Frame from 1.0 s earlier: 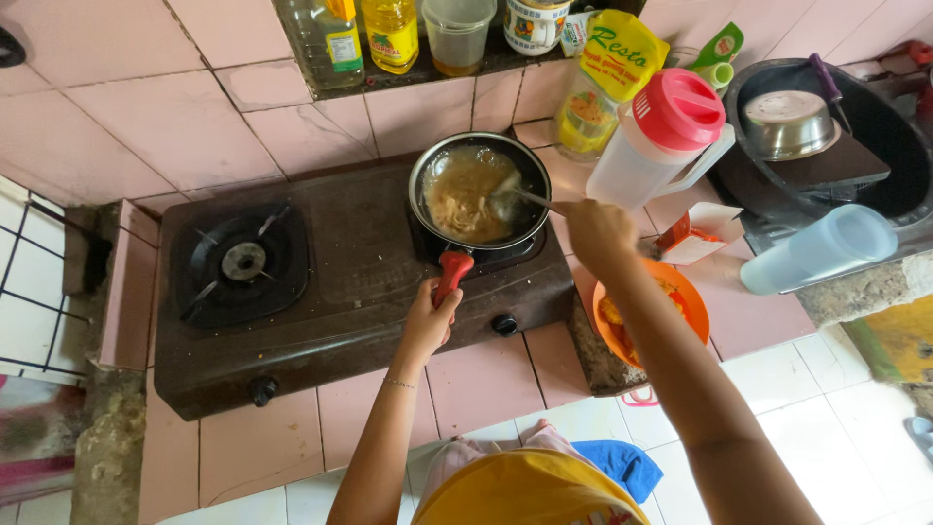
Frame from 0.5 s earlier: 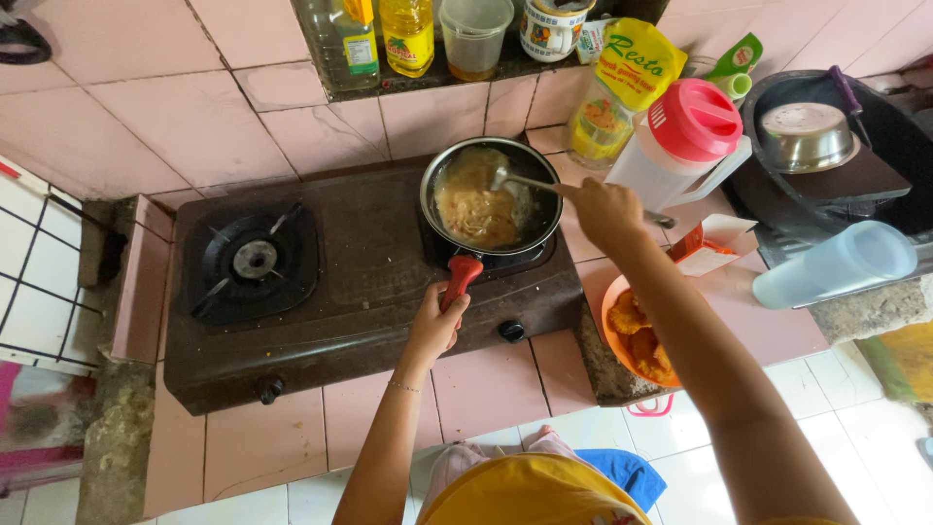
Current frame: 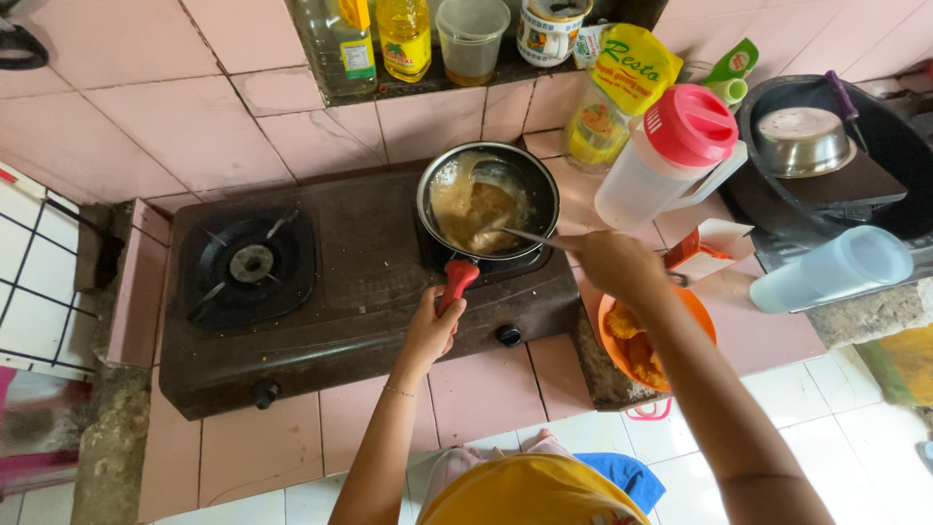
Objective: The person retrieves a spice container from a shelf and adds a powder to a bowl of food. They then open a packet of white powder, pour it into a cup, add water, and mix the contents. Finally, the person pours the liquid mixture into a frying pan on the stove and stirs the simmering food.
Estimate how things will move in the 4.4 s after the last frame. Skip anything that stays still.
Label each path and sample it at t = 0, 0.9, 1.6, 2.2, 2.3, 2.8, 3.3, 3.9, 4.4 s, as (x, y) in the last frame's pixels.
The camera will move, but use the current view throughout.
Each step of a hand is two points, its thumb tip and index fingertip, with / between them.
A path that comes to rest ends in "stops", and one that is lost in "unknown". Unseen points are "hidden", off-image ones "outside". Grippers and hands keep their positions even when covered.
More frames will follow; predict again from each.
long-handled metal spatula: (542, 239) (517, 241) (540, 233) (526, 217) (544, 213) (533, 225) (523, 250) (538, 247) (552, 267)
left hand: (463, 301)/(454, 291) (459, 299)/(451, 290) (459, 297)/(449, 286) (453, 302)/(436, 285) (451, 301)/(432, 282) (466, 303)/(441, 274) (479, 314)/(459, 281) (476, 314)/(460, 283) (561, 370)/(558, 361)
right hand: (578, 253)/(553, 238) (556, 258)/(536, 242) (567, 248)/(547, 234) (552, 245)/(540, 225) (563, 249)/(552, 224) (559, 259)/(544, 237) (549, 302)/(554, 261) (589, 305)/(574, 268) (638, 310)/(629, 286)

